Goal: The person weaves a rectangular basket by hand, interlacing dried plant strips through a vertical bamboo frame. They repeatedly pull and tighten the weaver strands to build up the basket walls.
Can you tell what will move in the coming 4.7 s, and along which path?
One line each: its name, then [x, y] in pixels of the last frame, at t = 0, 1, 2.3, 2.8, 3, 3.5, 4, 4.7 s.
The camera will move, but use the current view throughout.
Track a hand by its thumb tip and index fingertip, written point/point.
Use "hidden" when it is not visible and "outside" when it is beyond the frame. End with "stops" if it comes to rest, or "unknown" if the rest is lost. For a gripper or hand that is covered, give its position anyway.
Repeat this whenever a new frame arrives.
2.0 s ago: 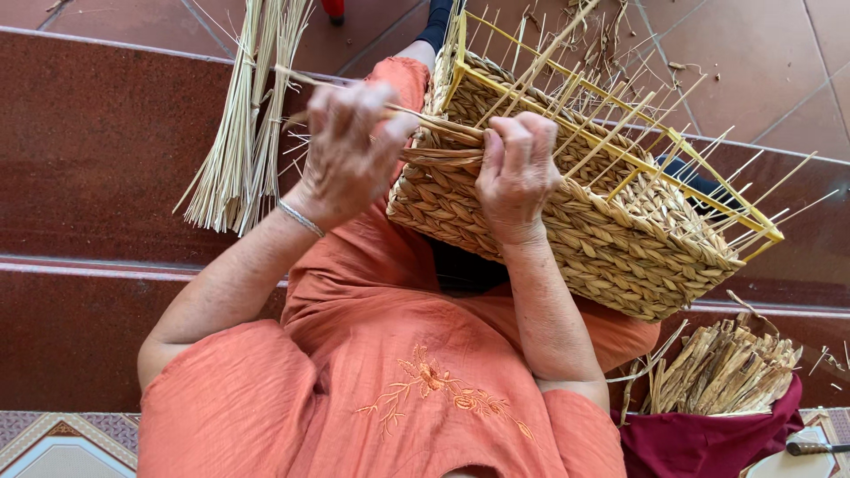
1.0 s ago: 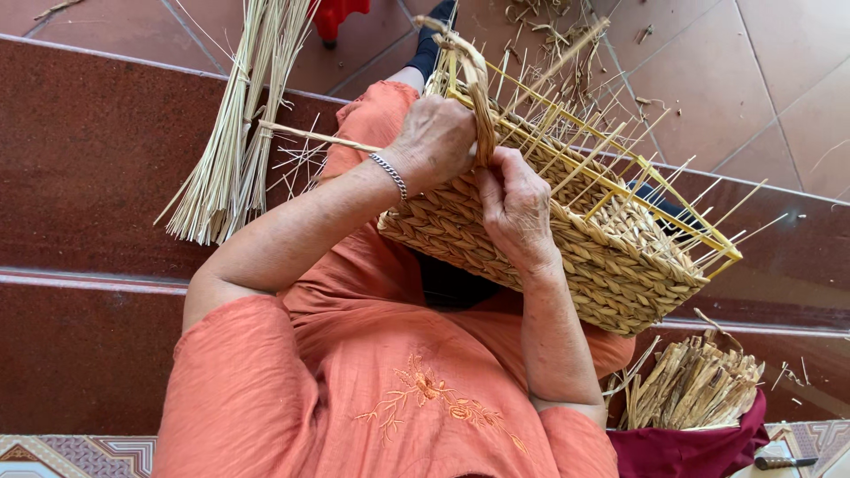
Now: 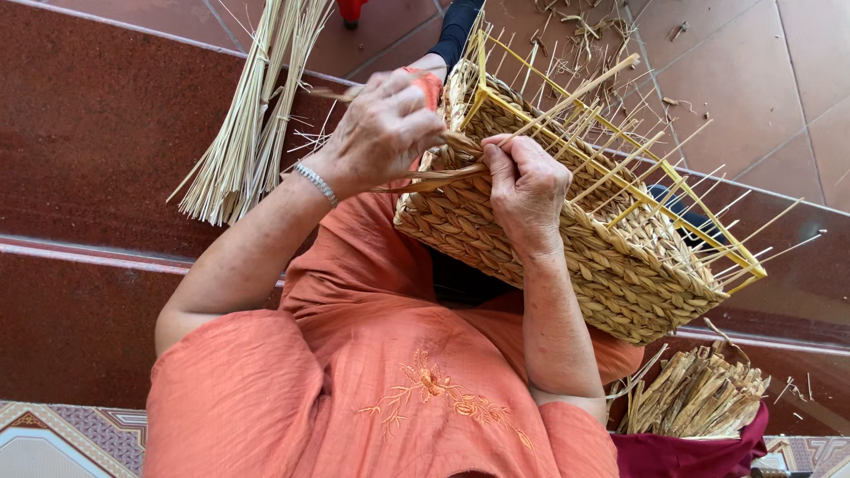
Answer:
rectangular woven basket with yellow frame: [568, 206] [567, 203] [560, 206] [576, 221] [570, 217] [598, 214] [576, 201] [574, 200]
left hand: [444, 140]/[436, 131] [457, 118]/[470, 103] [438, 93]/[443, 103] [412, 77]/[421, 91] [351, 37]/[377, 62] [458, 228]/[483, 210] [465, 148]/[462, 114] [434, 112]/[439, 111]
right hand: [489, 144]/[488, 141] [482, 127]/[491, 120] outside [492, 365]/[478, 336] [468, 285]/[457, 275] [490, 170]/[487, 167] [500, 155]/[505, 153] [508, 153]/[511, 157]

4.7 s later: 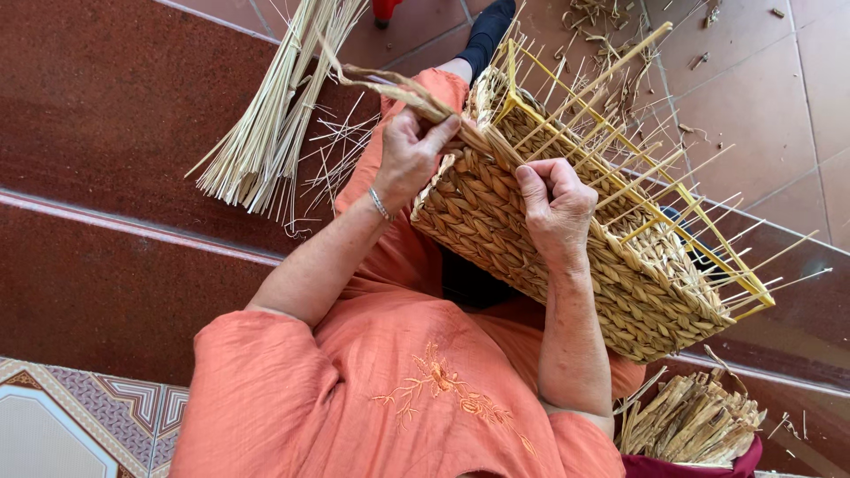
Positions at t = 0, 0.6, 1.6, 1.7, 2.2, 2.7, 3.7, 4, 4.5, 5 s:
rectangular woven basket with yellow frame: [584, 219] [584, 217] [578, 208] [575, 206] [574, 202] [581, 208] [591, 219] [592, 218] [597, 224] [603, 250]
left hand: [453, 118]/[457, 118] [498, 102]/[486, 83] [483, 122]/[499, 102] [480, 124]/[494, 104] [476, 138]/[483, 122] [479, 140]/[487, 123] [510, 136]/[529, 134] [506, 166]/[529, 151] [513, 157]/[517, 145] [490, 141]/[492, 135]
right hand: [522, 166]/[525, 170] [487, 185]/[494, 182] [511, 126]/[516, 131] [505, 132]/[508, 137] [490, 165]/[483, 157] [537, 215]/[543, 210] [511, 185]/[522, 159] [567, 148]/[565, 139] [539, 163]/[565, 176] [577, 234]/[590, 247]

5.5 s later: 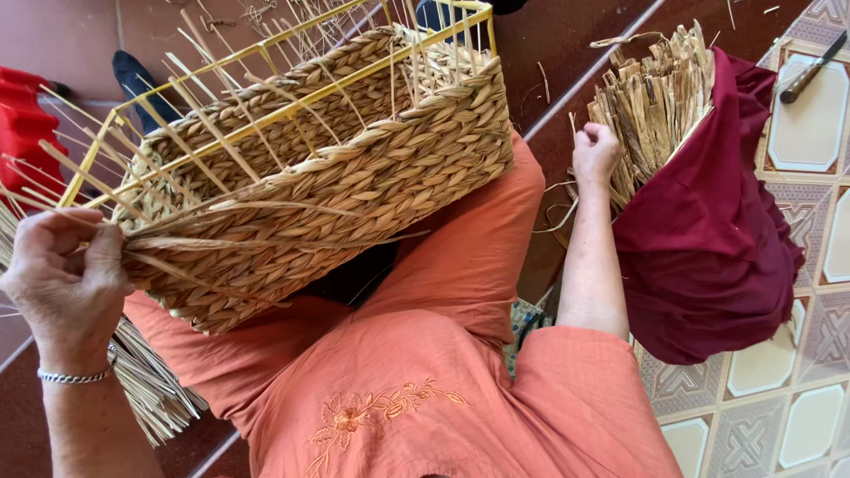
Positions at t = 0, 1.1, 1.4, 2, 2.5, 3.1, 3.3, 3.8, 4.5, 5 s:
rectangular woven basket with yellow frame: [312, 166] [320, 161] [339, 140] [272, 145] [276, 146] [266, 150] [273, 145] stops
long dried plant strip: hidden [590, 183] [516, 162] [353, 197] [364, 191] [316, 122] [268, 120] [314, 124] [314, 171] [315, 168]
left hand: [116, 222]/[97, 224] [113, 225]/[97, 221] [139, 218]/[127, 211] [158, 224]/[145, 234] [147, 173]/[120, 154] [193, 206]/[186, 177] [211, 186]/[190, 184] [170, 209]/[156, 211] [174, 201]/[157, 197] [194, 220]/[180, 225]
right hand: [581, 111]/[585, 104] [592, 124]/[595, 121] [443, 136]/[445, 135] [166, 190]/[179, 187] [199, 240]/[204, 201] [185, 160]/[184, 155] [207, 152]/[219, 150] [210, 159]/[244, 145] [193, 180]/[213, 169] [190, 184]/[216, 175]

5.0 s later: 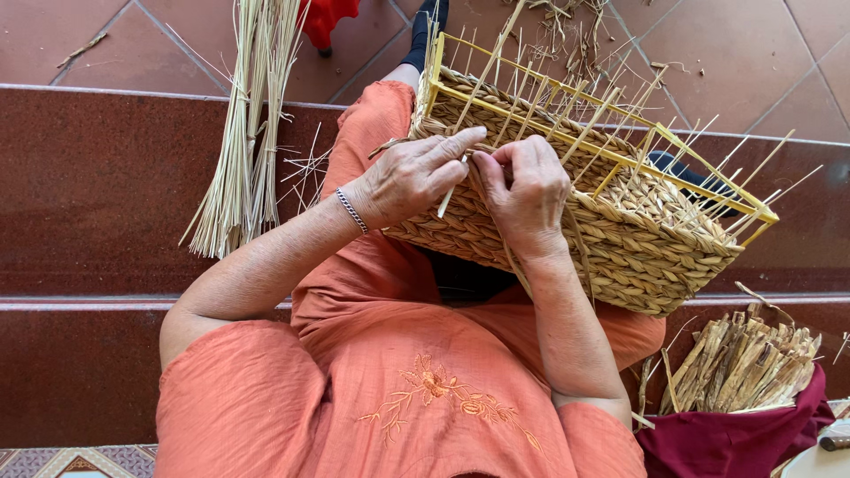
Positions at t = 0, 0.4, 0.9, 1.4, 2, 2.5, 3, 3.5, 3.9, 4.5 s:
rectangular woven basket with yellow frame: [567, 189] [567, 184] [570, 185] [571, 184] [577, 181] [574, 180] [582, 181] [586, 176] [575, 178] [577, 177]
long dried plant strip: [574, 226] [587, 231] [586, 225] [605, 239] hidden hidden hidden hidden hidden hidden
left hand: [454, 174]/[447, 170] [477, 127]/[486, 85] [486, 141]/[500, 133] [499, 192]/[492, 163] [484, 165]/[481, 159] [508, 128]/[518, 88] [506, 150]/[529, 135] [538, 171]/[538, 145] [497, 157]/[502, 158] [519, 132]/[527, 121]
right hand: [479, 153]/[501, 165] [489, 179]/[517, 172] [518, 202]/[519, 171] [532, 168]/[528, 156] [515, 145]/[544, 141] [534, 187]/[561, 181] [550, 196]/[554, 184] [563, 162]/[567, 154] [530, 163]/[554, 182] [530, 207]/[549, 189]

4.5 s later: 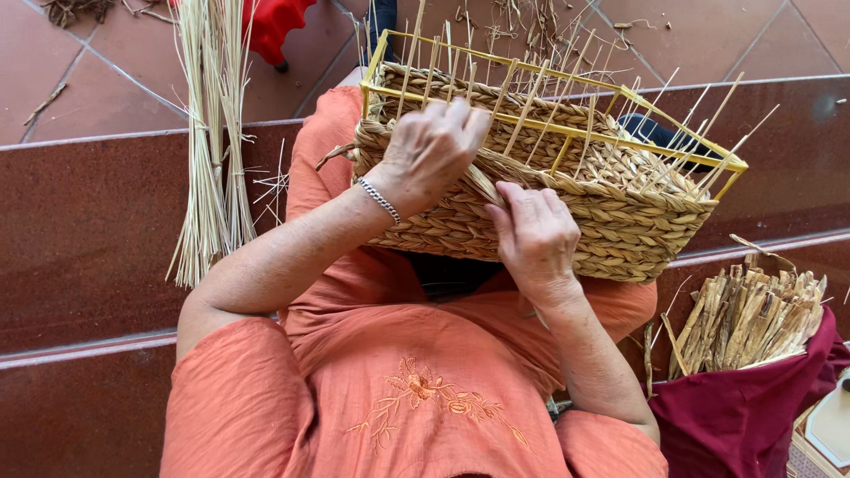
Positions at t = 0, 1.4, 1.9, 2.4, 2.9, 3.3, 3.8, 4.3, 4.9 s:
rectangular woven basket with yellow frame: [529, 165] [526, 166] [528, 166] [528, 163] [528, 164] [528, 161] [532, 163] [531, 172] [500, 187]
left hand: [465, 127]/[470, 115] [480, 137]/[484, 102] [478, 125]/[486, 114] [472, 167]/[507, 147] [478, 174]/[518, 146] [497, 163]/[521, 138] [496, 167]/[501, 161] [491, 140]/[488, 122] [453, 158]/[450, 149]
right hand: [484, 204]/[500, 183] [598, 202]/[608, 215] [524, 214]/[538, 202] [506, 203]/[520, 192] [523, 185]/[524, 173] [542, 157]/[541, 158] [511, 163]/[540, 169] [553, 194]/[570, 202] [694, 333]/[700, 321]

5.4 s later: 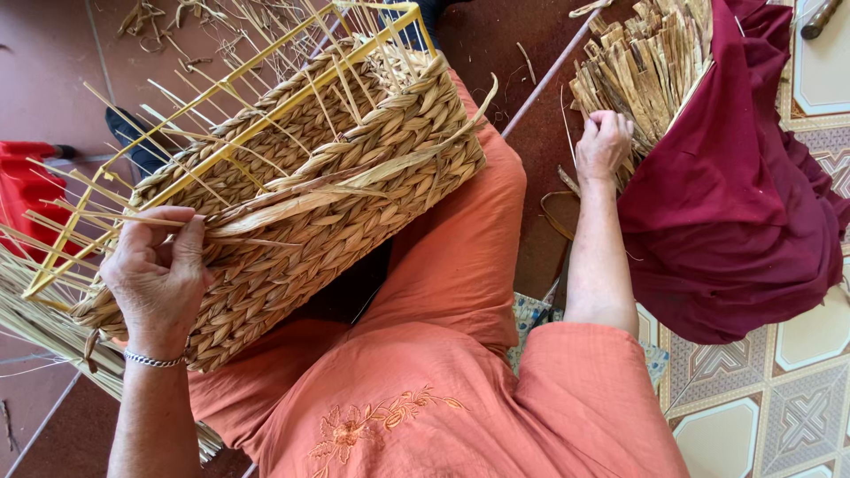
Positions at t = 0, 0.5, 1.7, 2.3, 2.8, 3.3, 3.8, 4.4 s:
rectangular woven basket with yellow frame: [279, 189] [279, 187] [269, 154] [291, 145] [276, 151] [277, 155] [282, 169] [271, 173]
long dried plant strip: hidden [606, 123] [395, 141] [430, 134] [427, 122] [423, 125] [388, 181] [382, 192]
left hand: [200, 220]/[189, 215] [207, 218]/[196, 211] [248, 212]/[234, 212] [263, 156]/[261, 149] [302, 184]/[275, 166] [261, 182]/[253, 169] [251, 161]/[236, 147] [233, 180]/[217, 168]
right hand: [589, 98]/[589, 100] [578, 81]/[585, 81] [250, 177]/[252, 172] [313, 180]/[306, 173] [278, 141]/[290, 138] [283, 147]/[300, 131] [444, 91]/[469, 93] [497, 97]/[495, 90]

